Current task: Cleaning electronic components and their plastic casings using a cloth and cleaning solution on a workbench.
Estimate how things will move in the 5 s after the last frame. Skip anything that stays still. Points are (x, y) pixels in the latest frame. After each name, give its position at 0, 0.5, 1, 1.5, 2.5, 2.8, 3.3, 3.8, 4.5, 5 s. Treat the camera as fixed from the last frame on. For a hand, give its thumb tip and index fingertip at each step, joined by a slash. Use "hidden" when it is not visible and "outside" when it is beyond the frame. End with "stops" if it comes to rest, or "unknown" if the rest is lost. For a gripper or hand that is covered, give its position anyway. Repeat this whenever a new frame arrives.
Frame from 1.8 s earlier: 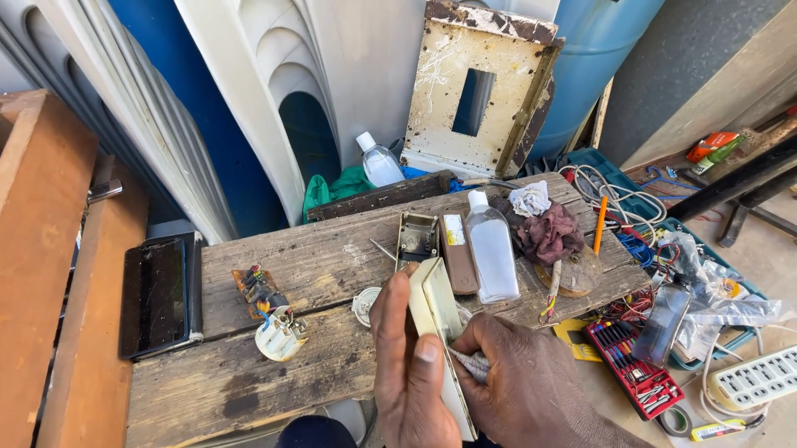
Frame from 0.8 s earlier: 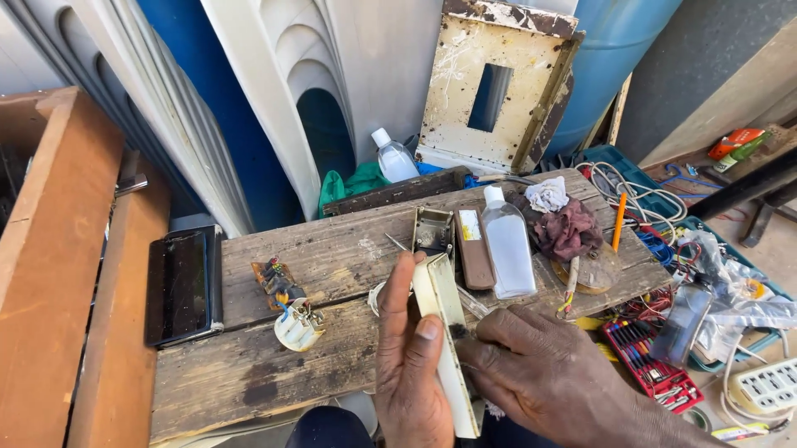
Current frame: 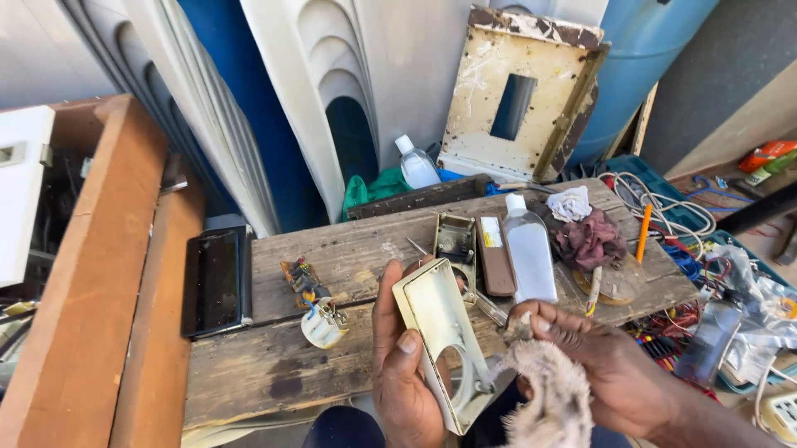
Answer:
cream plastic casing with round hole: (445, 345) (440, 342) (457, 351) (443, 346) (441, 352) (432, 350) (434, 339) (421, 337) (428, 351) (422, 348)
dirty off-white cleaning cloth: (545, 392) (523, 405) (479, 441) (470, 429) (466, 447) (454, 445) (461, 431) (463, 429) outside (477, 441)
left hand: (411, 333)/(391, 265) (380, 314)/(411, 262) (384, 342)/(445, 276) (384, 358)/(431, 284) (366, 331)/(441, 278) (359, 334)/(427, 280) (372, 334)/(430, 274) (357, 324)/(417, 271) (358, 327)/(434, 278) (351, 337)/(419, 276)
right hand: (533, 333)/(510, 323) (507, 368)/(501, 350) (474, 398)/(459, 376) (465, 392)/(444, 368) (465, 414)/(452, 382) (464, 442)/(440, 380) (464, 402)/(458, 341) (466, 401)/(454, 329) (468, 438)/(438, 411) (467, 418)/(447, 393)

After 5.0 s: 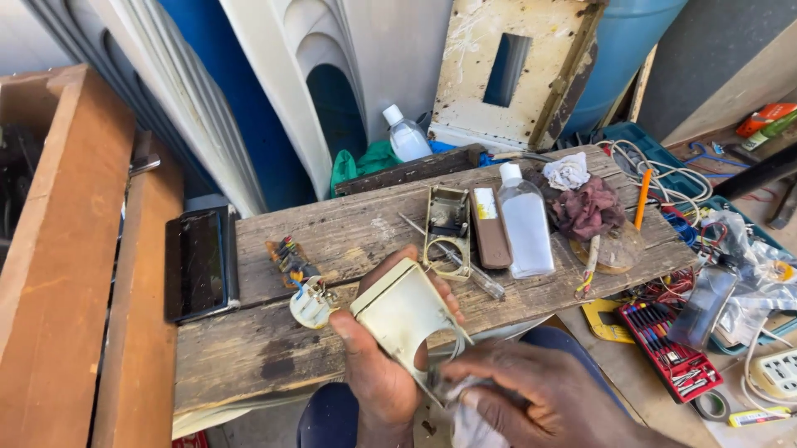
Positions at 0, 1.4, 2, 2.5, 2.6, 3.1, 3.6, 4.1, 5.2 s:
cream plastic casing with round hole: (415, 326) (408, 317) (443, 312) (440, 286) (426, 289) (458, 326) (449, 304) (457, 304) (437, 295)
dirty off-white cleaning cloth: (473, 417) (456, 390) (493, 345) (482, 319) (480, 322) (490, 282) (493, 312) (499, 344) (482, 329)
left hand: (339, 316)/(410, 250) (341, 283)/(382, 246) (390, 296)/(438, 254) (412, 303)/(427, 248) (398, 302)/(421, 251) (427, 303)/(437, 245) (429, 308)/(436, 240) (486, 331)/(445, 245) (428, 314)/(416, 236)
right hand: (463, 394)/(443, 370) (463, 380)/(452, 353) (465, 335)/(463, 327) (449, 298)/(447, 286) (448, 311)/(445, 303) (512, 226)/(507, 224) (505, 271)/(495, 267) (483, 280)/(480, 297) (492, 297)/(484, 295)

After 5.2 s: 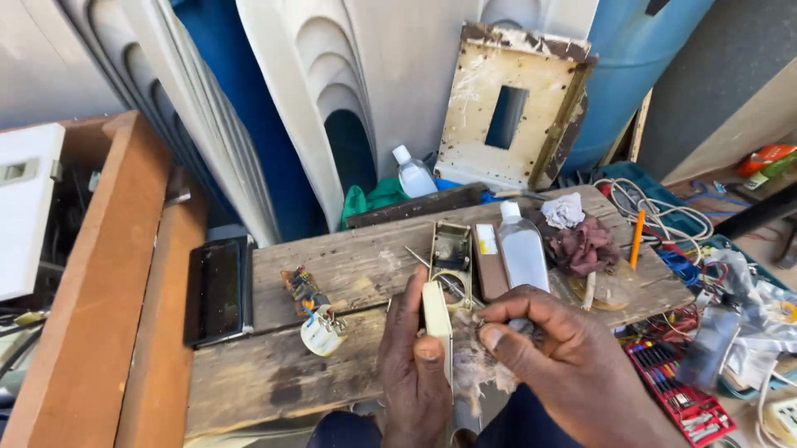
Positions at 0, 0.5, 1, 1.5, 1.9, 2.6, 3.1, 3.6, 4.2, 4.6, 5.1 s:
cream plastic casing with round hole: (438, 326) (412, 325) (382, 348) (435, 362) (433, 358) (436, 358) (430, 369) (459, 383) (438, 375) (465, 382) (472, 387)
dirty off-white cleaning cloth: (482, 361) (455, 350) (484, 367) (501, 379) (485, 365) (480, 374) (484, 384) (482, 304) (517, 348) (531, 347) (543, 370)
left hand: (429, 343)/(421, 271) (388, 331)/(395, 275) (302, 339)/(360, 273) (408, 307)/(430, 306) (410, 307)/(422, 300) (416, 308)/(430, 303) (411, 315)/(419, 309) (447, 329)/(463, 319) (421, 315)/(446, 312) (464, 325)/(472, 322) (479, 337)/(505, 323)
right hand: (492, 330)/(484, 328) (433, 364)/(433, 361) (507, 377)/(501, 368) (487, 385)/(487, 377) (488, 394)/(488, 388) (468, 370)/(466, 361) (458, 371)/(453, 359) (498, 259)/(488, 251) (555, 328)/(554, 298) (549, 326)/(543, 315) (559, 385)/(549, 316)

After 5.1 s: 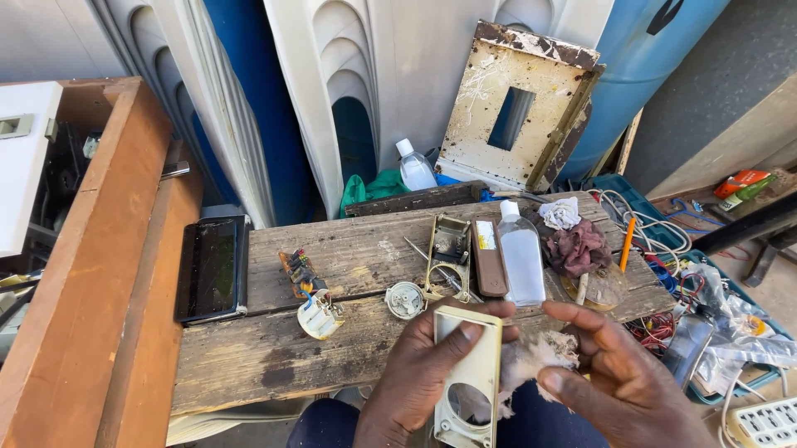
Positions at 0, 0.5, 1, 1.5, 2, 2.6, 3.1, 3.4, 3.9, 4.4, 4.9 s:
cream plastic casing with round hole: (468, 376) (490, 396) (479, 388) (472, 388) (457, 363) (445, 340) (435, 343) (437, 345) (444, 350) stops
dirty off-white cleaning cloth: (533, 363) (546, 373) (515, 330) (505, 345) (476, 390) (475, 335) (475, 342) (475, 343) (482, 342) stops
clear cleaning solution bottle with white cap: (521, 255) (521, 255) (521, 255) (521, 255) (516, 255) (531, 253) (545, 323) (543, 311) (553, 299) (570, 299) (574, 295)
left hand: (479, 327)/(502, 315) (511, 364)/(520, 321) (495, 342)/(501, 331) (486, 335)/(495, 323) (438, 301)/(451, 299) (415, 285)/(437, 283) (403, 285)/(445, 281) (407, 287)/(453, 281) (416, 290)/(464, 283) stops
right hand: (549, 378)/(541, 312) (549, 342)/(525, 306) (516, 324)/(497, 270) (512, 313)/(496, 265) (509, 256)/(544, 247) (540, 262)/(541, 257) (542, 305)/(521, 306) (546, 289)/(530, 300) (550, 280)/(542, 264) (567, 280)/(547, 266) (572, 272)/(550, 267)

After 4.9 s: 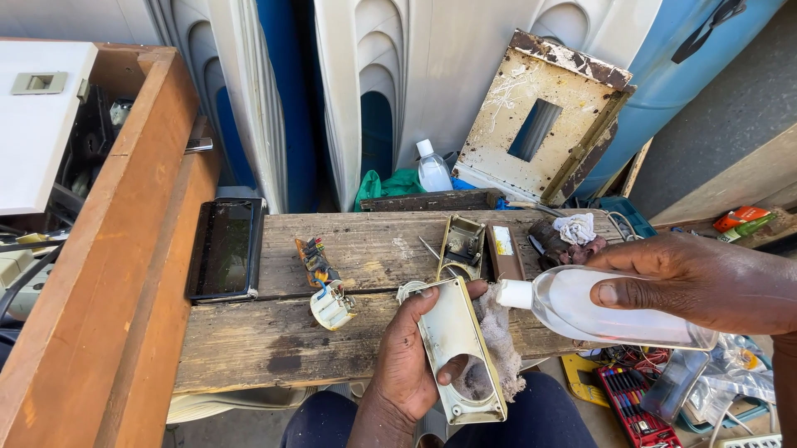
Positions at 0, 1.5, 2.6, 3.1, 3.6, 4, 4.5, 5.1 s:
cream plastic casing with round hole: (460, 351) (457, 351) (445, 345) (443, 344) (439, 343) (448, 342) (456, 338) (452, 331)
dirty off-white cleaning cloth: (499, 345) (495, 336) (504, 341) (485, 365) (482, 373) (474, 347) (485, 383) (472, 397)
clear cleaning solution bottle with white cap: (606, 307) (537, 238) stops
left hand: (435, 290)/(482, 287) (430, 293)/(477, 290) (425, 291)/(464, 284) (398, 271)/(441, 307) (393, 271)/(436, 310) (409, 273)/(420, 274) (456, 289)/(454, 279) (443, 292)/(442, 275)
right hand: (594, 287)/(567, 280) (574, 260)/(614, 241) (523, 330)/(529, 312) (485, 360)/(476, 345) (480, 377)/(484, 377) (464, 336)/(466, 333) (468, 313)/(473, 321) (459, 346)/(470, 346)

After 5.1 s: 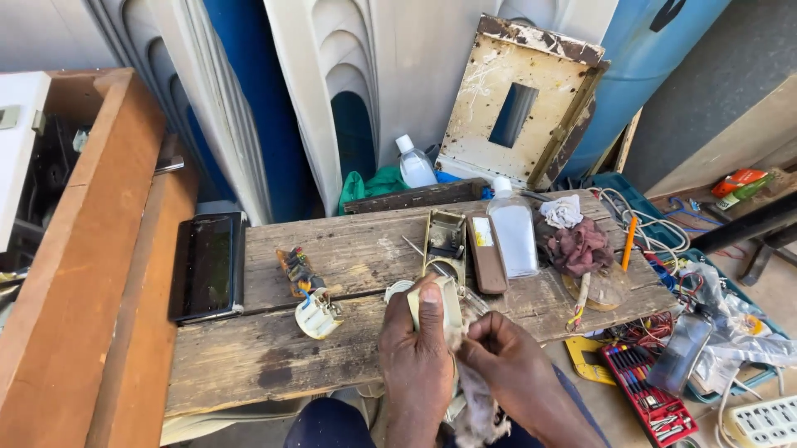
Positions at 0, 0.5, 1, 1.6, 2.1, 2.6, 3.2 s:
cream plastic casing with round hole: (446, 330) (450, 320) (451, 310) (453, 307) (452, 306) (466, 306) (449, 309)
dirty off-white cleaning cloth: (474, 392) (471, 407) (489, 373) (469, 394) (479, 405) (485, 393) (501, 376)
left hand: (432, 292)/(433, 272) (436, 295)/(437, 266) (452, 313)/(461, 272) (446, 324)/(454, 275) (444, 332)/(450, 281) (460, 327)/(471, 282) (447, 324)/(446, 268)
right hand: (458, 341)/(469, 341) (472, 364)/(482, 365) (497, 349)/(499, 345) (468, 383)/(455, 359) (458, 389)/(442, 371) (471, 378)/(462, 352) (508, 375)/(507, 348)

